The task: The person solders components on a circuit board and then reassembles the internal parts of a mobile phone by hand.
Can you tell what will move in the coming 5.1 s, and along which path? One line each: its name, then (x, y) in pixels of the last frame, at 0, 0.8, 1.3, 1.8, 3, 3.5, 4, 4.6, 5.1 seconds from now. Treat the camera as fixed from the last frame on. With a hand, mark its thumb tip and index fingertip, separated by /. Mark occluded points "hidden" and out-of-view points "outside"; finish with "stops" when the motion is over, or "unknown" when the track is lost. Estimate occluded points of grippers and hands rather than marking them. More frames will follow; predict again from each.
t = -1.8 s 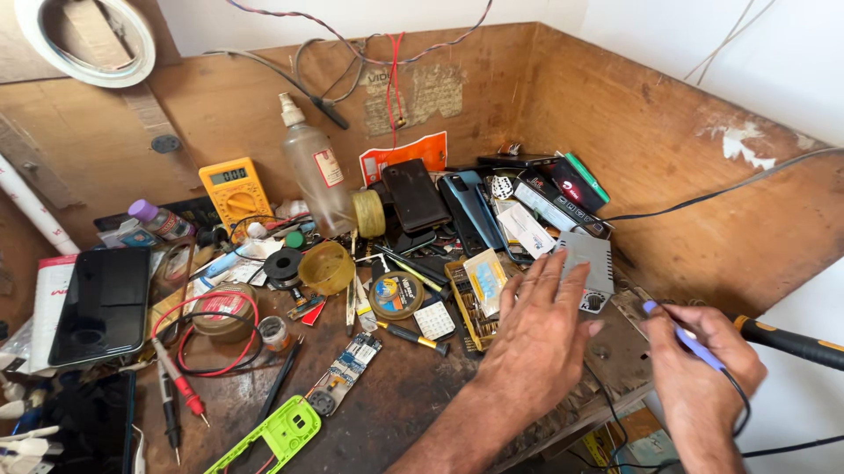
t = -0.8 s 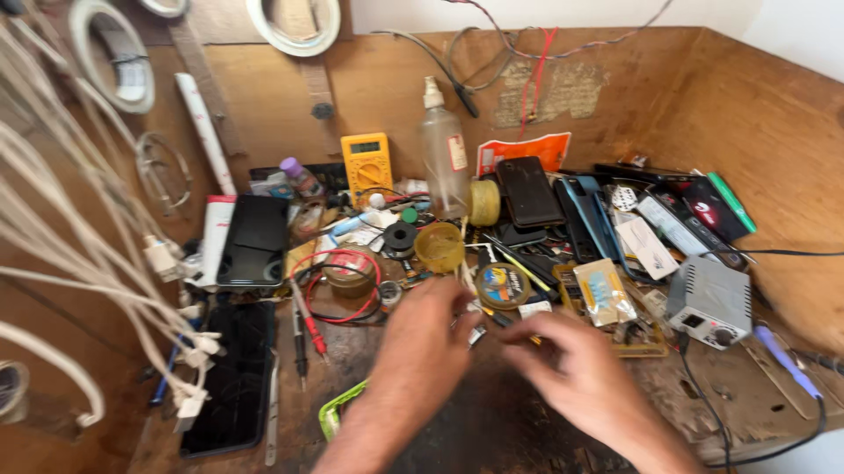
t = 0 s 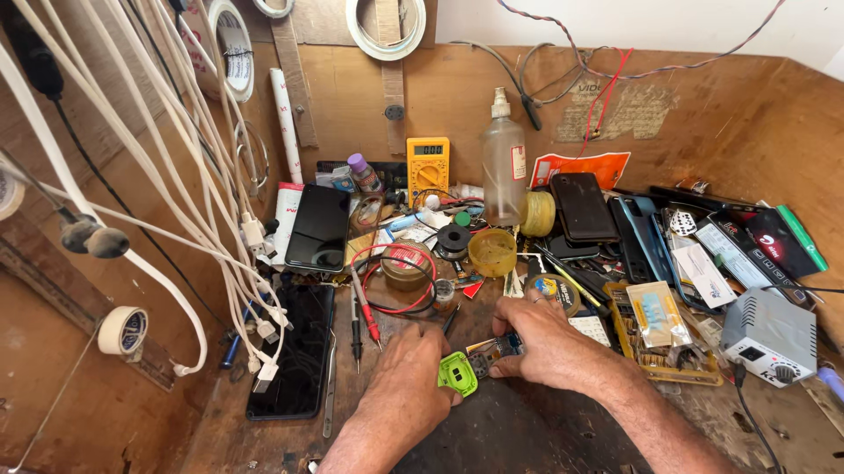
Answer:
green phone housing: (454, 375) (468, 375) (481, 355) (482, 358) (483, 359) (471, 353) (465, 365) (488, 358) (483, 343)
phone circuit board with screen: (494, 352) (504, 321) (486, 313) (478, 322) (486, 365) (478, 378) (478, 378) (488, 354) (475, 337)
left hand: (456, 400)/(444, 351) (467, 344)/(462, 341) (471, 323)/(465, 317) (460, 325)/(461, 315) (480, 324)/(481, 320) (448, 375)/(433, 322) (472, 416)/(443, 329) (479, 388)/(449, 312) (455, 367)/(434, 308)
right hand: (492, 380)/(504, 338) (505, 343)/(515, 331) (486, 334)/(501, 327) (470, 334)/(494, 337) (500, 351)/(512, 352) (499, 400)/(476, 351) (498, 398)/(474, 367) (498, 375)/(477, 335) (478, 361)/(467, 320)

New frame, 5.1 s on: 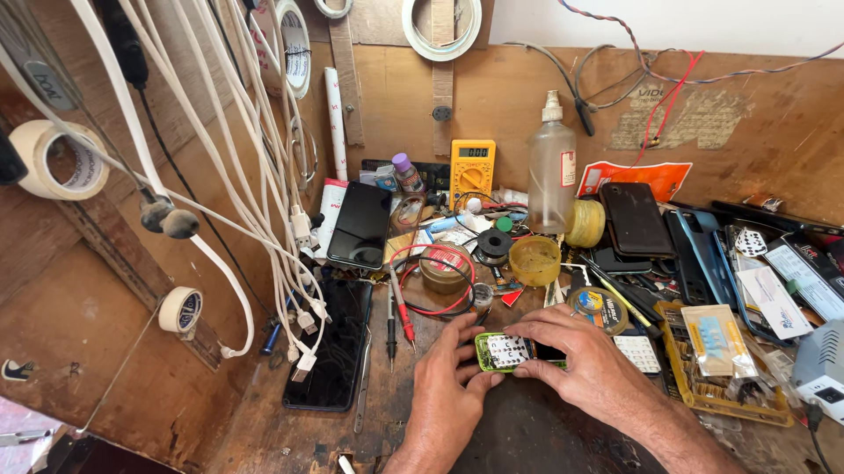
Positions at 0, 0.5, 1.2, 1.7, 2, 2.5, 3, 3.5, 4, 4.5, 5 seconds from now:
green phone housing: (520, 355) (515, 354) (515, 354) (516, 353) (516, 353) (515, 354) (516, 356) (512, 355) (511, 359) (510, 359) (499, 347)
phone circuit board with screen: (520, 350) (517, 349) (518, 349) (518, 349) (518, 349) (516, 350) (517, 352) (513, 353) (513, 356) (509, 354) (499, 346)
right hand: (518, 375)/(508, 332) (511, 373)/(502, 331) (513, 372)/(499, 329) (508, 374)/(498, 330) (507, 375)/(499, 333) (508, 376)/(499, 335) (510, 379)/(500, 338) (506, 377)/(497, 337) (513, 380)/(501, 344) (517, 387)/(503, 349) (512, 374)/(492, 347)

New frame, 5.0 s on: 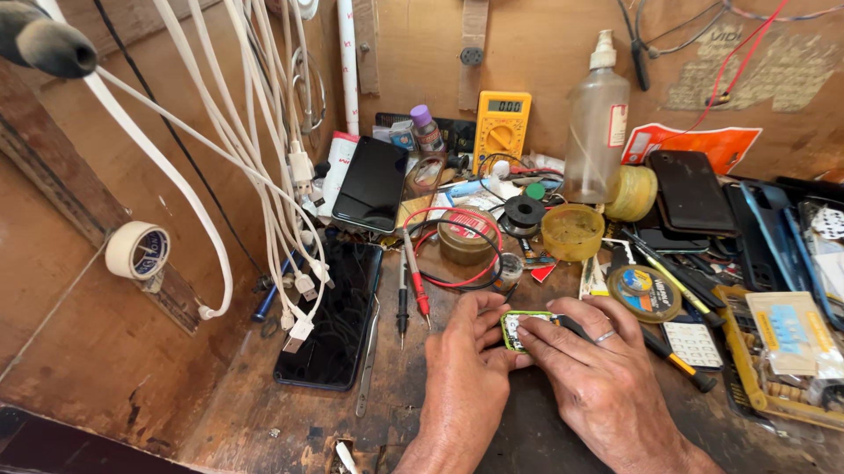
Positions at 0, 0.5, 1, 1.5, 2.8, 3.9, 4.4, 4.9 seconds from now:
green phone housing: (530, 329) (534, 331) (529, 330) (533, 329) (555, 355) (562, 373) stops
phone circuit board with screen: (530, 328) (534, 329) (531, 328) (534, 327) (557, 345) (569, 366) stops
left hand: (512, 353)/(501, 302) (511, 356)/(499, 308) (508, 355)/(497, 311) (506, 354)/(499, 310) (550, 311)/(551, 306) (566, 331)/(562, 321) stops
right hand: (544, 363)/(523, 329) (541, 362)/(524, 332) (545, 368)/(519, 337) (548, 374)/(520, 339) (603, 314)/(598, 306) (575, 316)/(580, 307) (582, 312)/(583, 300) (572, 319)/(581, 303)

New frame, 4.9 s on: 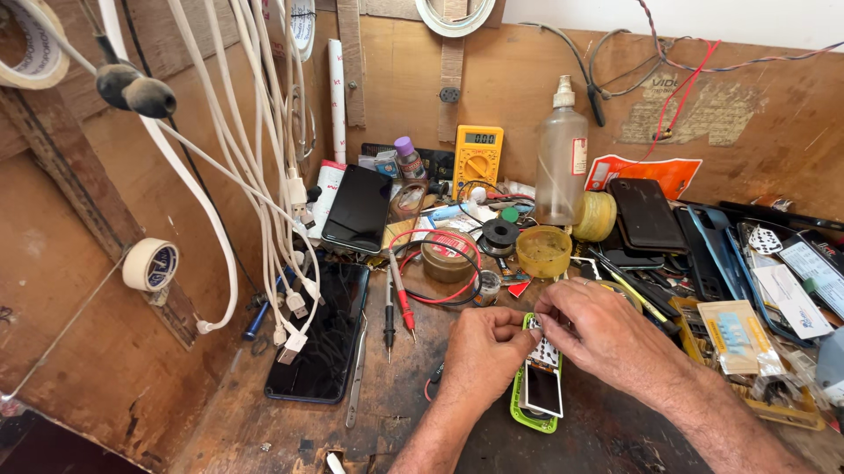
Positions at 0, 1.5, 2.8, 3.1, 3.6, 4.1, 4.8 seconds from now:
green phone housing: (535, 375) (536, 375) (533, 369) (532, 368) (531, 372) (529, 357) (532, 379)
phone circuit board with screen: (542, 369) (542, 369) (536, 363) (535, 361) (532, 365) (528, 352) (531, 374)
left hand: (537, 334)/(530, 326) (537, 336)/(530, 328) (532, 327)/(533, 321) (532, 328)/(531, 319) (529, 330)/(533, 320) (519, 318)/(518, 309) (528, 320)/(530, 318)
right hand: (542, 324)/(549, 310) (544, 317)/(543, 319) (556, 319)/(552, 322) (540, 331)/(539, 336) (534, 328)/(544, 339) (541, 333)/(536, 341) (529, 345)/(538, 352)

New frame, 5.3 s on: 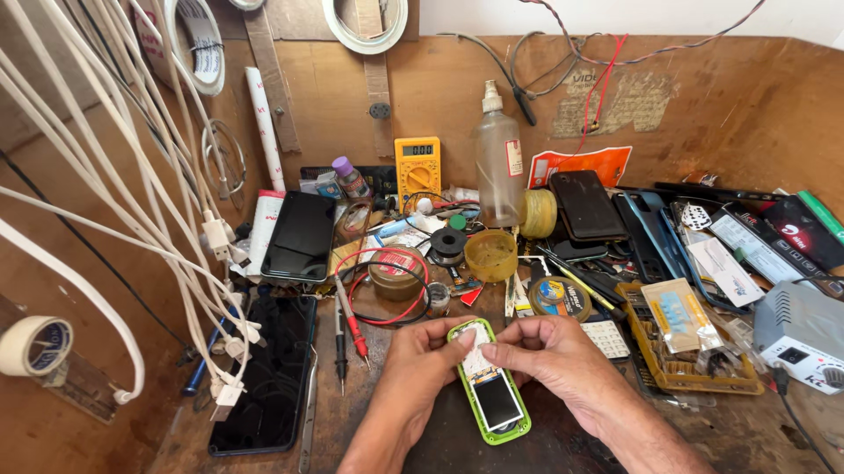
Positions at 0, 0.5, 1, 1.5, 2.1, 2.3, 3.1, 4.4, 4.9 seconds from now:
green phone housing: (489, 382) (492, 386) (499, 389) (495, 387) (497, 388) (494, 385) (489, 378) (488, 381) (474, 365)
phone circuit board with screen: (488, 378) (492, 381) (499, 384) (494, 382) (495, 383) (493, 380) (487, 374) (483, 374) (473, 357)
left hand: (473, 333)/(478, 325) (471, 345)/(475, 328) (477, 345)/(483, 331) (474, 341)/(478, 329) (477, 335)/(478, 332) (468, 330)/(476, 327) (468, 340)/(469, 317) (470, 402)/(455, 342) (488, 381)/(465, 337)
right hand: (488, 351)/(493, 358) (475, 341)/(483, 345) (478, 345)/(491, 348) (484, 355)/(493, 354) (486, 355)/(494, 356) (488, 355)/(489, 353) (483, 354)/(487, 359) (562, 318)/(532, 322) (519, 347)/(519, 339)

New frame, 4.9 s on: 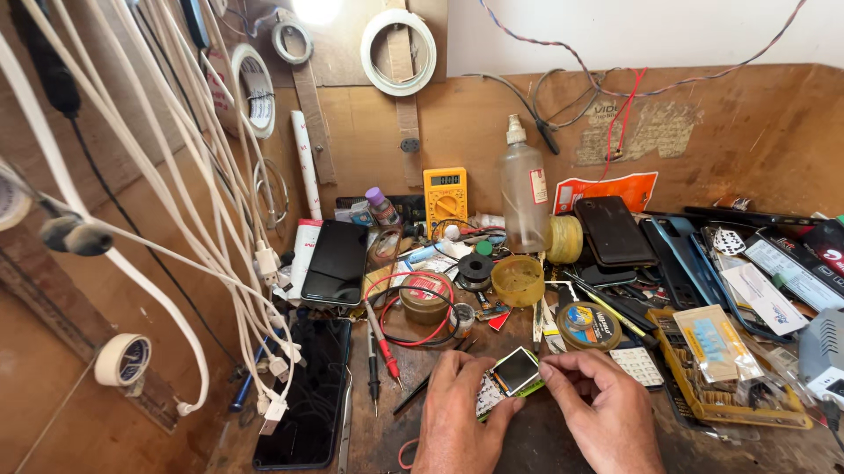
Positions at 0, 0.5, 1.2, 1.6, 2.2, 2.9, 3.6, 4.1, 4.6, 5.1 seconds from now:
green phone housing: (504, 390) (502, 385) (505, 380) (509, 381) (509, 381) (516, 378) (513, 375) stops
left hand: (517, 406)/(494, 361) (516, 402)/(489, 346) (506, 401)/(484, 355) (512, 405)/(487, 349) (515, 404)/(496, 345) (519, 402)/(495, 334) (516, 402)/(504, 347) (516, 396)/(500, 338) stops
right hand: (548, 373)/(548, 365) (545, 374)/(538, 363) (545, 370)/(539, 363) (552, 367)/(552, 361) (535, 366)/(539, 352) (534, 377)/(535, 339) (537, 358)/(534, 352) (534, 357)/(534, 336) (528, 354)/(524, 349) (532, 355)/(528, 352)

